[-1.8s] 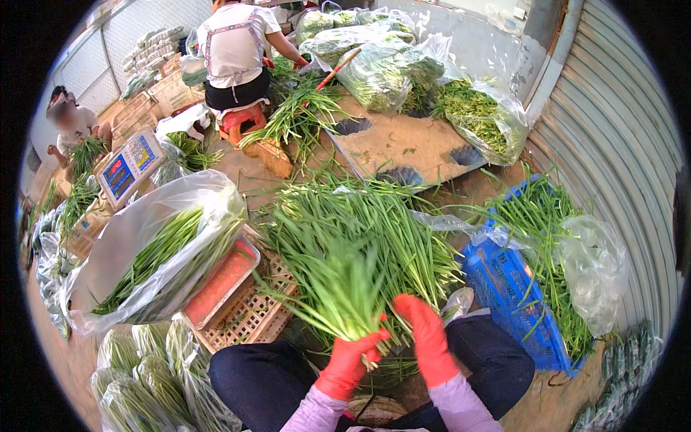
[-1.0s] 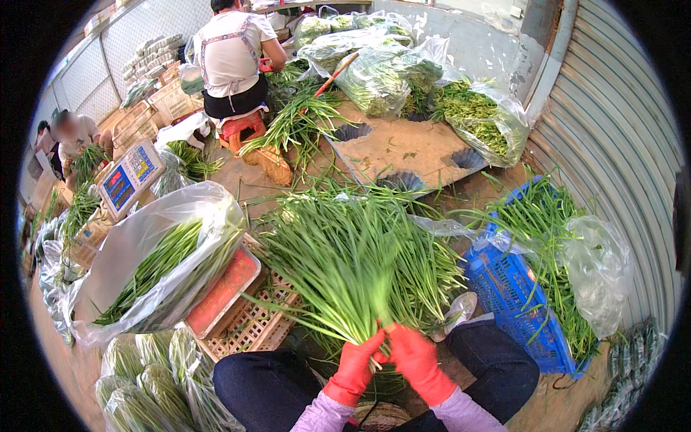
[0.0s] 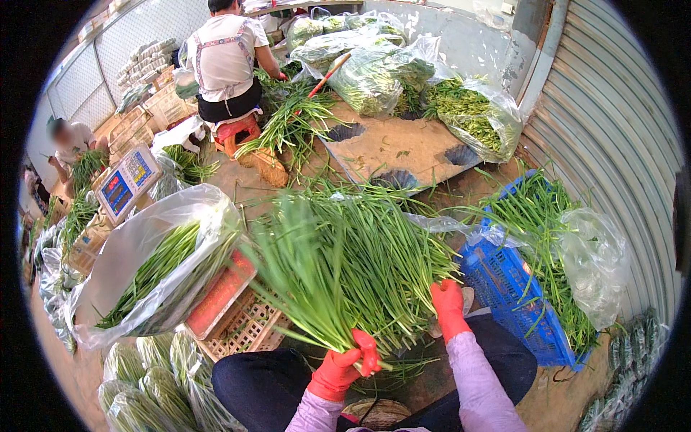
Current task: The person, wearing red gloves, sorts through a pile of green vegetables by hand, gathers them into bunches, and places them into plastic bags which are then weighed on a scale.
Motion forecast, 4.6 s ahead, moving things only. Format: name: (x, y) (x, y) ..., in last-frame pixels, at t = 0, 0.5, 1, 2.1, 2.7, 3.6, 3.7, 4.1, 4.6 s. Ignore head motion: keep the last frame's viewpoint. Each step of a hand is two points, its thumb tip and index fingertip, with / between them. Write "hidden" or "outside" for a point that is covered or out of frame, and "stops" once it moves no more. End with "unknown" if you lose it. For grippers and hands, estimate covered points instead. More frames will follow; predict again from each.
large bunch of garlic chives: (308, 289) (314, 289) (314, 291) (296, 281) (276, 289) (328, 291) (324, 288) (342, 281) (295, 279)
left hand: (354, 354)/(370, 346) (356, 333)/(366, 327) (358, 328)/(368, 322) (348, 329)/(340, 316) (331, 362)/(326, 321) (374, 343)/(371, 325) (370, 339)/(366, 320) (370, 343)/(365, 328) (348, 325)/(342, 317)
right hand: (432, 285)/(441, 284) (423, 290)/(433, 290) (438, 287)/(431, 292) (390, 362)/(389, 371) (377, 334)/(387, 337) (393, 373)/(398, 371) (393, 362)/(403, 350) (363, 346)/(374, 354) (399, 332)/(411, 326)

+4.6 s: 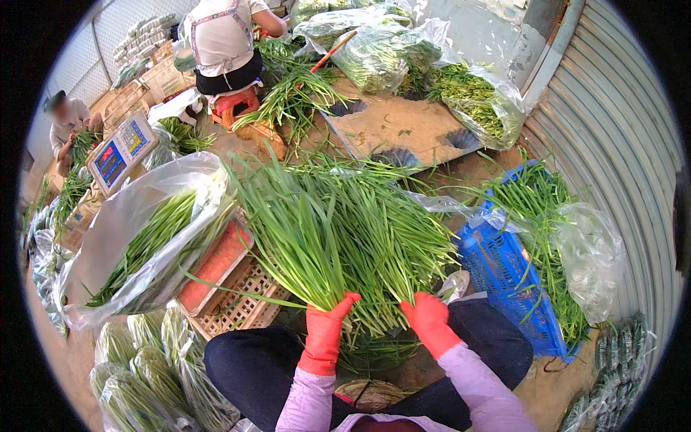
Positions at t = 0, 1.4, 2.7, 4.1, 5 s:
large bunch of garlic chives: (300, 248) (324, 266) (312, 261) (339, 267) (340, 257)
left hand: (353, 299)/(347, 291) (364, 312)/(367, 301) (350, 306)/(345, 277) (369, 310)/(372, 296) (373, 310)/(365, 291)
right hand: (401, 310)/(413, 305) (369, 347)/(372, 320) (425, 286)/(420, 279) (394, 324)/(383, 327) (405, 319)/(413, 311)

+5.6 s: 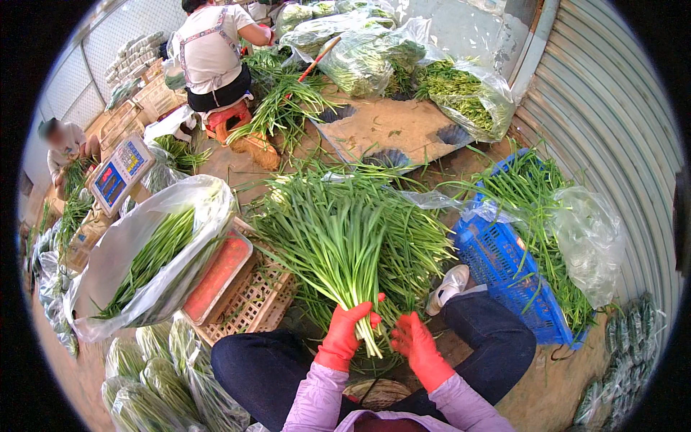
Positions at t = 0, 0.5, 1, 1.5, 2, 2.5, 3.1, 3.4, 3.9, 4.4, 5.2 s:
large bunch of garlic chives: (345, 259) (351, 268) (280, 212) (247, 236) (293, 273) (292, 265) (316, 265) (297, 259) (343, 258) (370, 265) (410, 246)
left hand: (371, 307)/(374, 294) (383, 322)/(386, 310) (320, 291)/(318, 249) (286, 283)/(289, 256) (339, 307)/(334, 292) (341, 302)/(335, 291) (357, 311)/(360, 306) (345, 304)/(344, 297) (377, 320)/(375, 303) (389, 342)/(368, 315) (411, 346)/(380, 307)
right hand: (409, 317)/(394, 322) (382, 318)/(380, 315) (410, 258)/(406, 250) (352, 282)/(366, 284) (357, 275)/(373, 282) (381, 288)/(382, 295) (362, 327)/(364, 326) (391, 341)/(391, 336) (392, 309)/(382, 308) (376, 320)/(364, 315) (408, 303)/(385, 288)

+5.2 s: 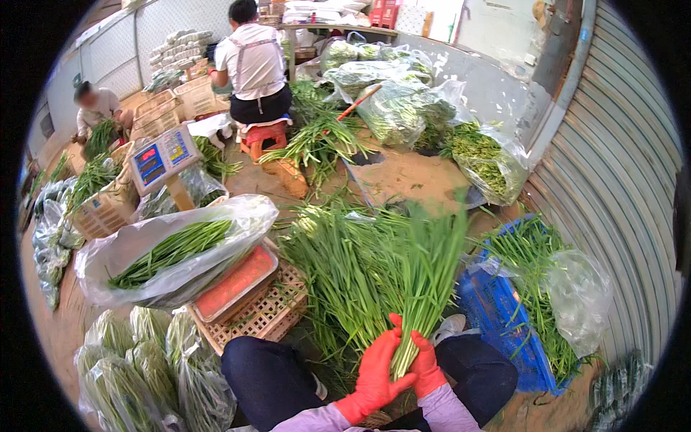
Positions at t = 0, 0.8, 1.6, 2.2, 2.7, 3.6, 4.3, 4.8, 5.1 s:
large bunch of garlic chives: (426, 286) (106, 286) (174, 238) stops
bunch of loose chive leaves: hidden hidden hidden hidden hidden (382, 290) (371, 294) (338, 289) (353, 277)
left hand: (413, 372)/(393, 333) (161, 254)/(157, 242) (131, 285)/(123, 265) (311, 323)/(306, 301) (319, 325)/(314, 305) (342, 324)/(342, 308) (372, 332)/(378, 331) (324, 311)/(330, 307) (339, 314)/(357, 314)
right hand: (416, 335)/(396, 320) (165, 280)/(143, 245) (219, 230)/(211, 215) (420, 280)/(417, 284) (366, 343)/(393, 317) (399, 301)/(405, 310) (386, 349)/(380, 356) (413, 282)/(429, 280) (352, 318)/(368, 297)

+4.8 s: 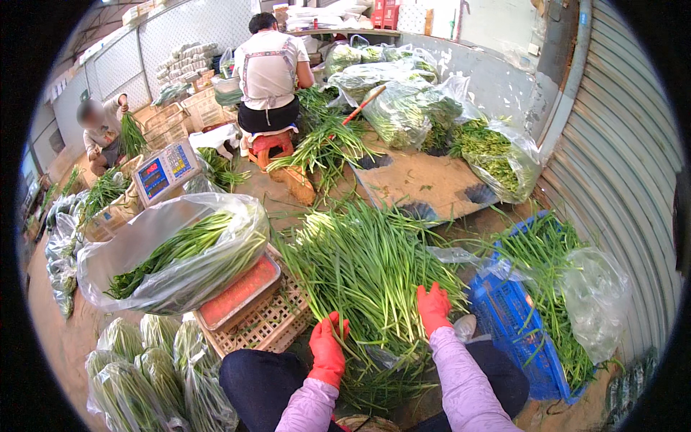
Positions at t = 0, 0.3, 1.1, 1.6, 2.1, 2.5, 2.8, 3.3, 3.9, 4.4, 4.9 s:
bunch of loose chive leaves: (340, 297) (357, 285) (336, 358) (333, 333) (341, 343) (340, 347) (341, 350) (342, 339) (502, 225) (591, 264) (547, 295)
left hand: (326, 320)/(333, 316) (345, 322)/(363, 322) (353, 384)/(341, 389) (344, 353)/(329, 356) (338, 359)/(326, 360) (334, 364)/(328, 364) (331, 376)/(329, 382) (343, 358)/(361, 363) (420, 348)/(387, 295) (337, 311)/(333, 298) (333, 320)/(324, 312)
right hand: (420, 287)/(437, 284) (356, 327)/(373, 305) (374, 342)/(383, 325) (366, 390)/(365, 382) (421, 292)/(424, 279) (374, 350)/(378, 344) (370, 369)/(394, 368) (350, 383)/(349, 377) (485, 268)/(482, 259) (582, 316)/(588, 304) (541, 348)/(543, 347)

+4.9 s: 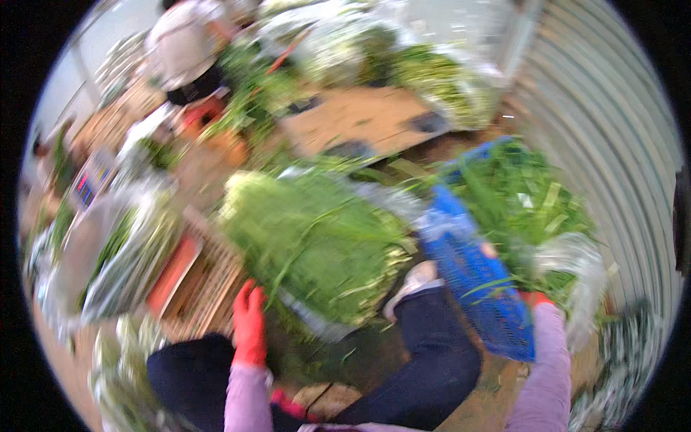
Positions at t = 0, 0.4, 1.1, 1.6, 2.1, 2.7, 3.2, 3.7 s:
bunch of loose chive leaves: (518, 232) (520, 217) (523, 203) (523, 203) (523, 203) (523, 203) (523, 203) hidden
small bunch of chive leaves: hidden hidden (350, 223) (341, 207) (340, 258) (330, 263) (313, 260) (487, 159)
left hand: (256, 292)/(250, 283) (281, 321)/(283, 323) (295, 299)/(289, 294) (241, 269)/(245, 263) (277, 277)/(277, 276) (336, 297)/(340, 296) (346, 304)/(338, 288) (359, 311)/(357, 291)
right hand: (516, 295)/(520, 293) (533, 270)/(536, 271) (405, 249)/(408, 226) (398, 228)/(399, 219) (357, 283)/(350, 289) (330, 305)/(337, 312) (311, 279)/(346, 250) (483, 197)/(492, 184)

